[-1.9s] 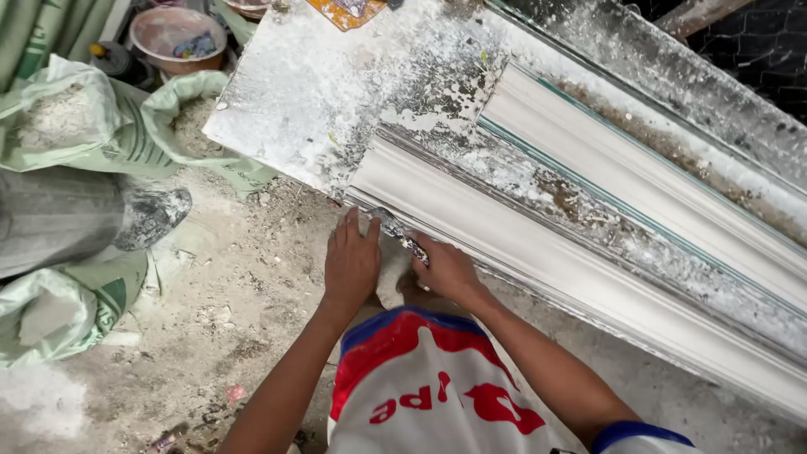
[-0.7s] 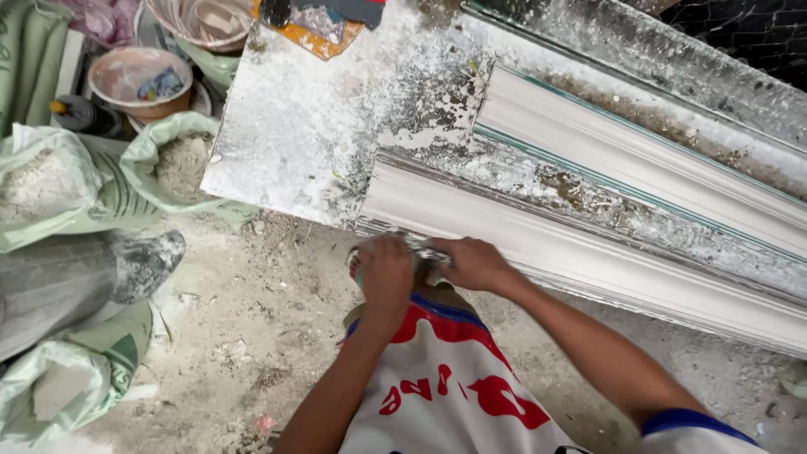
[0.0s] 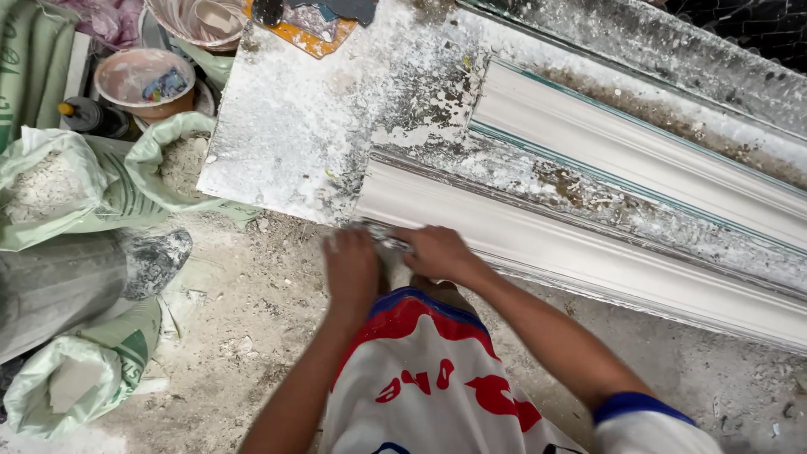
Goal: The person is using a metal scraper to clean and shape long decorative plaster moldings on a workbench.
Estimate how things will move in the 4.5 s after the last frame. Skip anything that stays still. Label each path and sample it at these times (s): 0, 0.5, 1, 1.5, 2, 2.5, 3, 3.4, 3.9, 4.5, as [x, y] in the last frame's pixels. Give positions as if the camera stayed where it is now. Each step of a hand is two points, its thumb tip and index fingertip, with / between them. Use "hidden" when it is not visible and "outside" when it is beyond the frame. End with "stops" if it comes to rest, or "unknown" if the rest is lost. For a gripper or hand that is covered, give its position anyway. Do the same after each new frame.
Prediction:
metal scraper: [388, 238] [386, 226] [330, 235] [360, 211] [366, 224] [441, 239] [385, 244] [399, 238] [444, 221] [318, 203]
left hand: [365, 257]/[358, 232] [388, 267]/[375, 245] [358, 253]/[379, 248] [349, 238]/[320, 227] [347, 228]/[358, 207] [426, 239]/[433, 236] [346, 241]/[355, 236] [362, 232]/[369, 236] [432, 223]/[418, 221] [265, 195]/[303, 189]
right hand: [413, 260]/[397, 236] [407, 249]/[403, 242] [365, 254]/[363, 241] [466, 280]/[462, 271] [469, 271]/[498, 268] [453, 266]/[486, 264] [447, 267]/[480, 262] [438, 263]/[466, 267] [407, 245]/[429, 244] [422, 238]/[442, 236]

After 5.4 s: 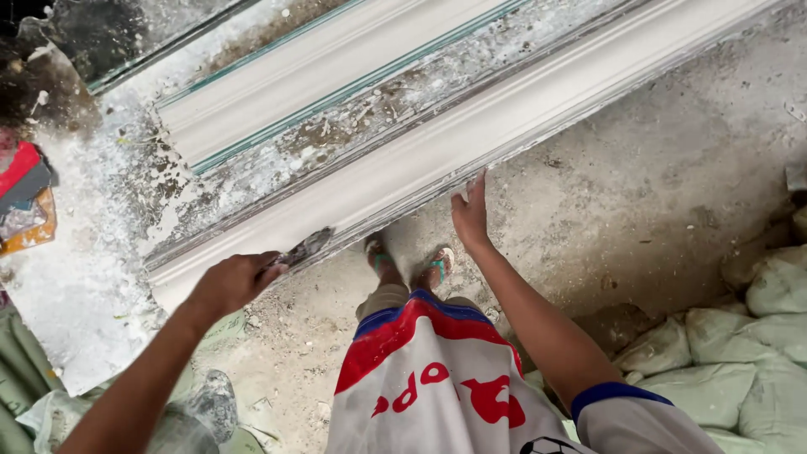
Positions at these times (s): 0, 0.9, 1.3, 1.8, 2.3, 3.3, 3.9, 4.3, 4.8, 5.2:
metal scraper: [300, 250] [415, 176] [392, 190] [496, 145] [506, 149] [516, 142] [560, 112] [625, 110] [656, 131] [513, 215]
left hand: [291, 265]/[289, 255] [406, 181]/[395, 188] [370, 206]/[372, 189] [467, 166]/[471, 157] [493, 161]/[484, 154] [507, 154]/[485, 153] [547, 123]/[530, 123] [619, 117]/[592, 122] [640, 139]/[634, 125] [482, 243]/[503, 217]
right hand: [455, 193]/[486, 169] [450, 194]/[478, 171] [447, 191]/[468, 178] [453, 195]/[459, 176] [586, 138]/[608, 117] [597, 130]/[619, 108] [596, 128]/[609, 117] [611, 145]/[604, 138] [673, 142]/[664, 153] [702, 114]/[727, 104]

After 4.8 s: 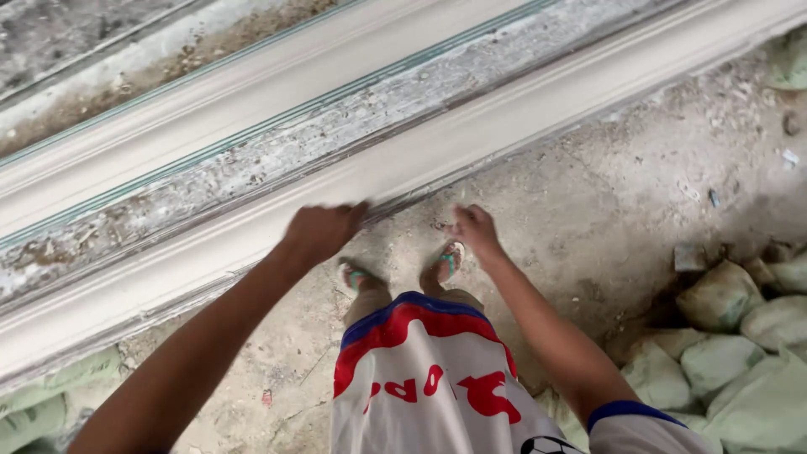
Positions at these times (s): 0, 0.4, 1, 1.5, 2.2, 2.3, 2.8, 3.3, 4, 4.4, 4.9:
metal scraper: [382, 211] [259, 285] [361, 237] [480, 181] [512, 179] [569, 147] [394, 228] [476, 191] [545, 159] [456, 208] [574, 159]
left hand: [358, 221]/[365, 203] [212, 317]/[240, 290] [329, 258]/[348, 240] [447, 196]/[450, 195] [483, 199]/[487, 192] [540, 166]/[537, 165] [371, 251]/[369, 237] [465, 206]/[451, 205] [516, 179]/[511, 178] [441, 225]/[426, 217] [557, 172]/[540, 163]
right hand: [449, 209]/[452, 217] [471, 184]/[508, 172] [480, 192]/[506, 177] [482, 201]/[508, 177] [478, 214]/[474, 199] [478, 212]/[474, 200] [542, 178]/[568, 168] [540, 186]/[568, 167] [545, 179]/[551, 166] [543, 191]/[548, 177] [540, 201]/[540, 188]

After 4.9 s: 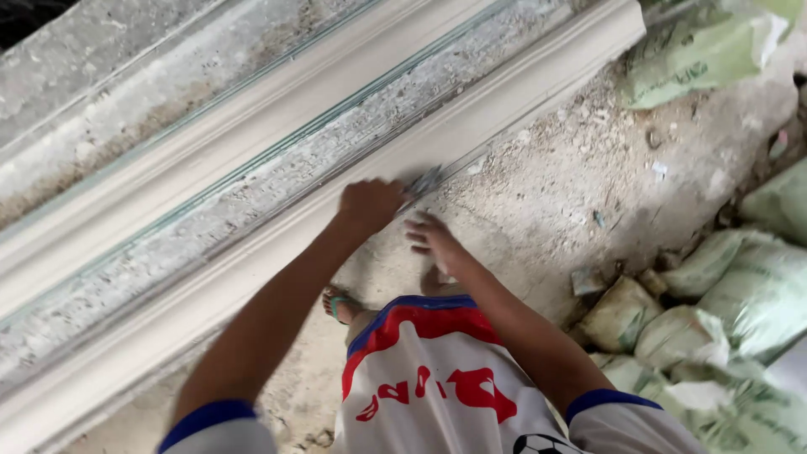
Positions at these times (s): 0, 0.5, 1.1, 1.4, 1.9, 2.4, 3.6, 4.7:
metal scraper: [421, 184] [368, 238] [324, 254] [443, 181] [455, 171] [365, 242] [429, 219] [437, 187]
left hand: [407, 199]/[393, 193] [353, 259]/[363, 237] [308, 277]/[306, 262] [423, 202]/[417, 202] [436, 191]/[430, 184] [331, 270]/[348, 245] [394, 238]/[406, 220] [429, 212]/[420, 195]
right hand: [407, 227]/[412, 212] [440, 201]/[451, 188] [447, 199]/[447, 190] [452, 200]/[448, 187] [458, 197]/[456, 187] [455, 201]/[457, 186] [462, 218]/[450, 210] [502, 203]/[491, 197]

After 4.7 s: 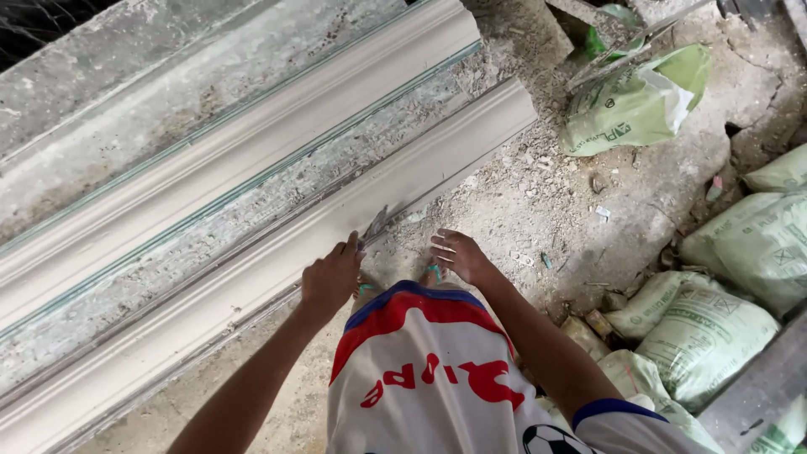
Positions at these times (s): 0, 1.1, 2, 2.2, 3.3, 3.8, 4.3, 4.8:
metal scraper: [372, 230] [375, 240] [359, 248] [365, 247] [379, 242] [394, 224] [409, 211] [381, 256]
long plaster molding with gray edges: [284, 262] [284, 262] [284, 262] [284, 262] [284, 262] [284, 262] [284, 262] [303, 258]
left hand: [363, 254]/[356, 237] [362, 262]/[357, 242] [351, 272]/[347, 254] [355, 272]/[350, 254] [366, 267]/[361, 251] [384, 250]/[379, 232] [395, 244]/[389, 223] [367, 288]/[364, 264]
right hand: [447, 239]/[439, 231] [419, 236]/[414, 225] [436, 230]/[448, 235] [434, 222]/[441, 220] [417, 241]/[426, 236] [435, 229]/[437, 221] [491, 191]/[487, 191] [532, 122]/[520, 125]

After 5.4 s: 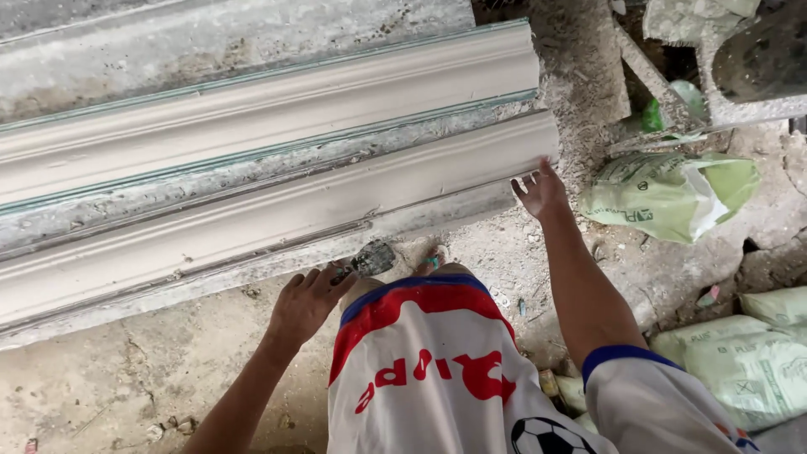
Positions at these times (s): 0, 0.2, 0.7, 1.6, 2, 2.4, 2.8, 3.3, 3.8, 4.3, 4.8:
metal scraper: [364, 262] [346, 260] [384, 240] [439, 230] [490, 226] [359, 243] [356, 250] [485, 220] [517, 224] [488, 238] [345, 322]
long plaster molding with gray edges: [284, 218] [292, 206] [292, 206] [292, 206] [292, 206] [292, 213] [291, 231] [309, 247] stops
left hand: [337, 290]/[351, 274] [313, 283]/[336, 272] [356, 262]/[375, 249] [414, 245]/[434, 228] [464, 250]/[471, 230] [351, 266]/[344, 248] [338, 275]/[338, 254] [464, 246]/[467, 226] [506, 253]/[515, 225] [481, 261]/[483, 240] [355, 347]/[338, 331]
right hand: [547, 157]/[535, 159] [542, 183]/[532, 185] [483, 235]/[463, 232] [509, 230]/[485, 224] [544, 192]/[532, 188] [522, 165]/[517, 169] [528, 188]/[523, 191] [521, 223]/[509, 217] [547, 250]/[541, 247] [505, 242]/[508, 255] [381, 281]/[367, 265]

